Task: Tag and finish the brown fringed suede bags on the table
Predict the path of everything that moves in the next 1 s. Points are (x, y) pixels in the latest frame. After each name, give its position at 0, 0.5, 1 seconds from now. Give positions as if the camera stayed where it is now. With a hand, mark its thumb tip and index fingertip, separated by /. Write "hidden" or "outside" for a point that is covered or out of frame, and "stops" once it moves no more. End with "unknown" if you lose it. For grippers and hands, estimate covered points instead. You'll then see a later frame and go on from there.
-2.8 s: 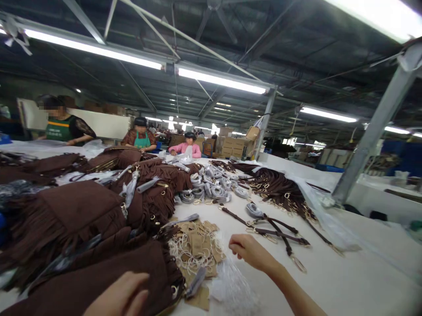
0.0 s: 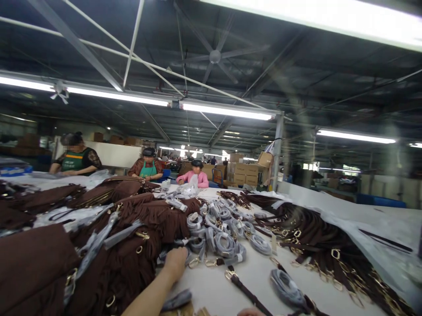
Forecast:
coiled strap in grey plastic wrap: (168, 258) (176, 284) hidden
left hand: (195, 257)/(192, 253) (164, 274)/(175, 272) outside

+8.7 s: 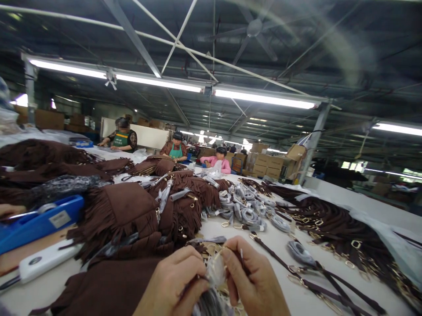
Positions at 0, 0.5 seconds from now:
coiled strap in grey plastic wrap: (212, 291) (220, 298)
left hand: (205, 278)/(203, 296) (213, 290)/(204, 315)
right hand: (223, 248)/(224, 269) (226, 258)/(228, 278)

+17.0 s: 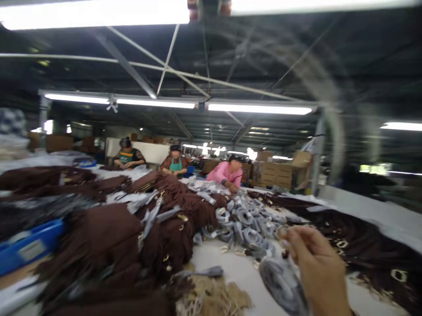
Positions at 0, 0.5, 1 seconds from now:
coiled strap in grey plastic wrap: (282, 283) outside hidden
brown fringed suede bag: (115, 303) outside outside
right hand: (286, 230)/(287, 236) (180, 304)/(189, 312) unknown

